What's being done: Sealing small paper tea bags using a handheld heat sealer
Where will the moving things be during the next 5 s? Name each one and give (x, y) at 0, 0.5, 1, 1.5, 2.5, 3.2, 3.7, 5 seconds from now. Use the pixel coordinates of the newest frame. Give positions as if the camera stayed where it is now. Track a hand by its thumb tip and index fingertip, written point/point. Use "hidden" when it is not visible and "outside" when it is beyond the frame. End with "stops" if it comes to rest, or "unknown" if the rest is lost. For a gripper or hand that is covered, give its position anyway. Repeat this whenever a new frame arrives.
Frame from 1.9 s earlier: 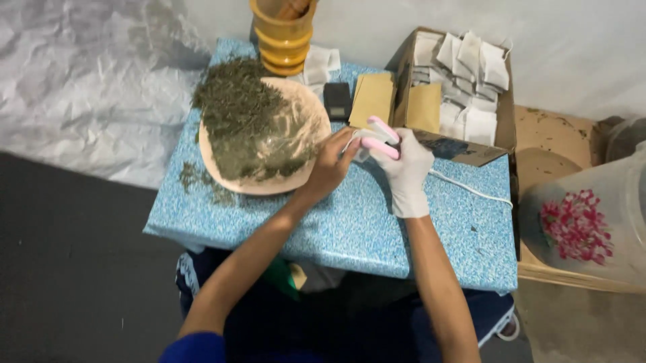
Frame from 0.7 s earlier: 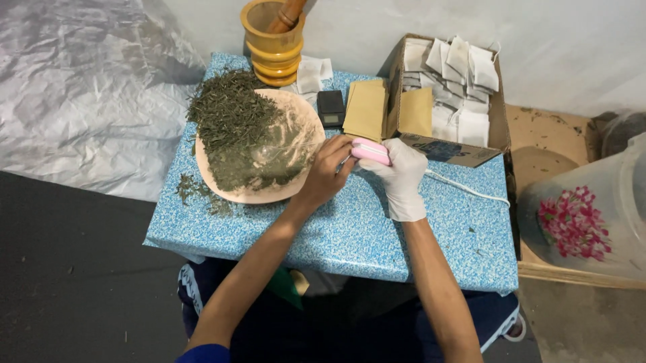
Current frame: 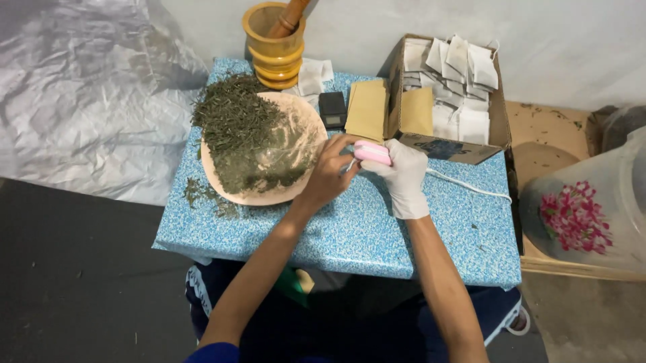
pink handheld heat sealer: (378, 154) (377, 151) (378, 151) (380, 152) (383, 153) (383, 152) (418, 144) (389, 187)
white paper tea bag: (352, 161) (352, 158) (354, 157) (355, 157) (355, 158) (351, 154) (315, 128) (354, 174)
left hand: (361, 163)/(360, 164) (360, 155)/(359, 158) (361, 155)/(355, 159) (361, 155)/(351, 161) (362, 153)/(352, 160) (354, 145)/(350, 153) (311, 131)/(320, 135) (354, 171)/(361, 159)
right hand: (359, 166)/(383, 154) (359, 163)/(384, 151) (360, 160)/(385, 153) (361, 159)/(387, 153) (362, 160)/(390, 157) (366, 158)/(392, 158) (406, 152)/(419, 150) (372, 196)/(394, 174)

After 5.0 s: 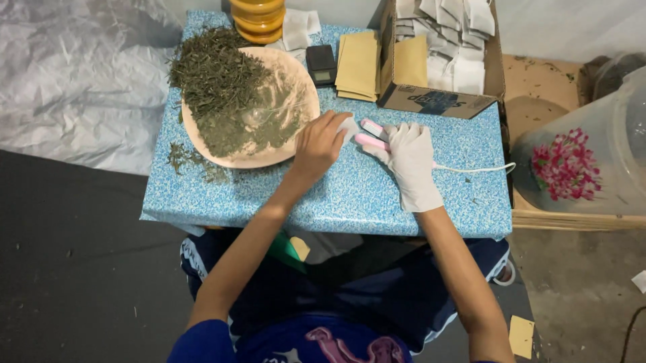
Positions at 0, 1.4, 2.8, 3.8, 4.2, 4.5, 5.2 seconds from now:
pink handheld heat sealer: (383, 142) (396, 147) stops
white paper tea bag: (346, 130) (343, 153) stops
brown paper envelope: (358, 65) (360, 48) (361, 41) (346, 93) (360, 108) (357, 119) (348, 119)
left hand: (346, 128)/(353, 114) (356, 78)/(356, 68) (354, 75)/(348, 59) (310, 63)/(316, 51) (363, 116)/(355, 83) (382, 149)/(379, 95) (374, 143)/(364, 93)
right hand: (365, 154)/(387, 129) (346, 96)/(366, 56) (340, 101)/(377, 48) (379, 99)/(373, 95) (386, 112)/(382, 114) (379, 115)/(376, 121) (366, 121)/(367, 125)

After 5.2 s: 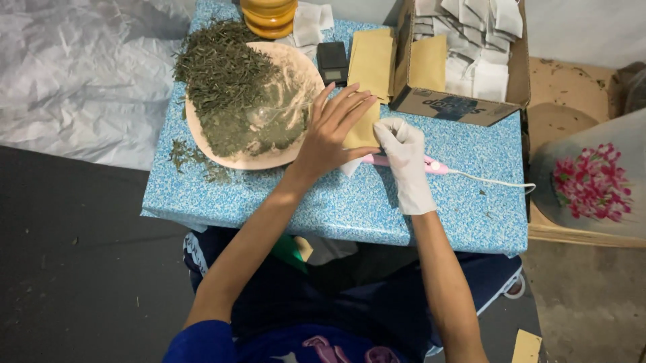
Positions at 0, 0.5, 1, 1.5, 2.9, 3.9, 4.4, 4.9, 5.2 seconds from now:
brown paper envelope: (357, 123) (361, 123) (361, 109) (348, 102) (335, 108) (358, 128) stops
left hand: (384, 151)/(376, 99) (385, 150)/(385, 118) (376, 144)/(360, 131) (363, 130)/(363, 128) (365, 136)/(356, 138) (381, 145)/(373, 107) (371, 131)/(372, 106) (374, 147)/(367, 106) (371, 138)/(371, 109)
right hand: (377, 125)/(377, 129) (377, 126)/(380, 131) (386, 119)/(385, 124) (360, 135)/(363, 128) (359, 131)/(365, 140) (361, 137)/(359, 144) (354, 137)/(356, 124) (348, 149)/(355, 140) (353, 143)/(353, 140)

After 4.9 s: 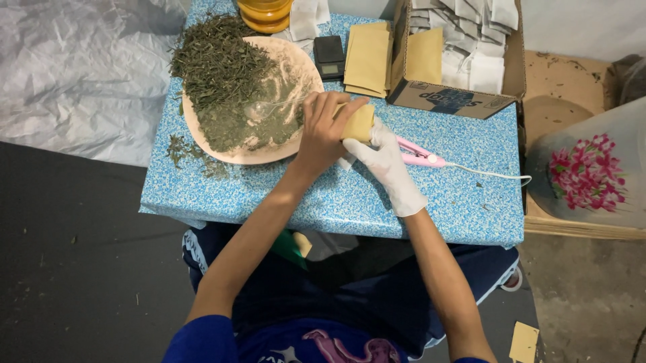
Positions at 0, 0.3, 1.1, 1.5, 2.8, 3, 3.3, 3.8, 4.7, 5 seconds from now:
white paper tea bag: (347, 159) (347, 159) (347, 159) (347, 159) (393, 111) (395, 105) (392, 108) (387, 113) (389, 120) (382, 126)
brown paper envelope: (353, 121) (355, 122) (351, 116) (343, 112) (340, 107) (344, 108) (344, 107) (343, 105) (353, 111) (355, 114)
left hand: (371, 139)/(364, 99) (369, 131)/(368, 101) (374, 135)/(364, 92) (371, 128)/(352, 91) (369, 122)/(347, 83) (371, 125)/(354, 86) (371, 126)/(352, 81) (369, 123)/(351, 80) (371, 129)/(363, 90) (371, 134)/(367, 94)
right hand: (346, 142)/(352, 133) (350, 135)/(350, 132) (370, 128)/(359, 139) (406, 112)/(392, 105) (403, 111)/(422, 86) (408, 113)/(429, 89) (406, 121)/(435, 104) (395, 117)/(409, 94) (392, 117)/(392, 135) (417, 104)/(370, 114)

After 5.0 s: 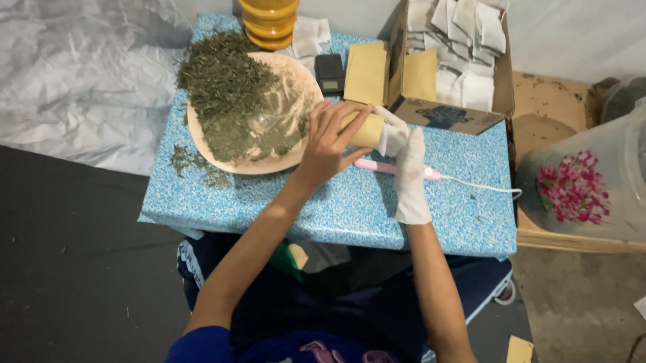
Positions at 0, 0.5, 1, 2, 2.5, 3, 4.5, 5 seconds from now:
white paper tea bag: (393, 138) (386, 138) (382, 137) (377, 113) (388, 117) (385, 121) (386, 127) (387, 125)
brown paper envelope: (358, 128) (355, 126) (350, 124) (345, 108) (350, 113) (345, 122) (350, 126) (350, 126)
left hand: (372, 147)/(370, 109) (367, 144)/(369, 107) (361, 140)/(363, 107) (362, 129)/(364, 96) (374, 133)/(364, 89) (354, 137)/(360, 99) (359, 134)/(365, 98) (359, 133)/(366, 99)
right hand: (419, 120)/(374, 128) (430, 127)/(374, 106) (375, 137)/(370, 127) (363, 145)/(360, 115) (373, 144)/(361, 118) (364, 142)/(356, 111) (370, 126)/(367, 137) (365, 128)/(369, 128)

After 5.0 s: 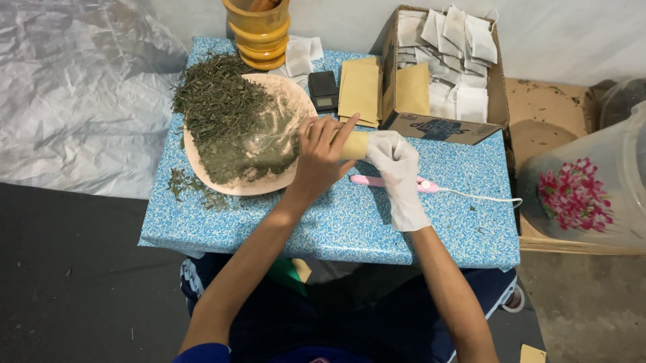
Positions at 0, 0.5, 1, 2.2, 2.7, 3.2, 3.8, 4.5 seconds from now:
white paper tea bag: (376, 148) (374, 148) (375, 151) (377, 154) (372, 157) (361, 159) (362, 154) (364, 150)
brown paper envelope: (343, 144) (340, 142) (340, 141) (341, 144) (338, 143) (328, 140) stops
left hand: (353, 150)/(357, 118) (350, 146)/(352, 115) (349, 147)/(353, 114) (354, 157)/(358, 117) (350, 152)/(362, 123) (340, 141)/(363, 121) (338, 141)/(363, 120) (342, 137)/(362, 117)
right hand: (356, 149)/(360, 149) (371, 131)/(364, 151) (388, 140)/(356, 132) (358, 145)/(350, 160) (370, 141)/(352, 148) (379, 164)/(366, 140) (399, 136)/(339, 150) (401, 136)/(342, 149)

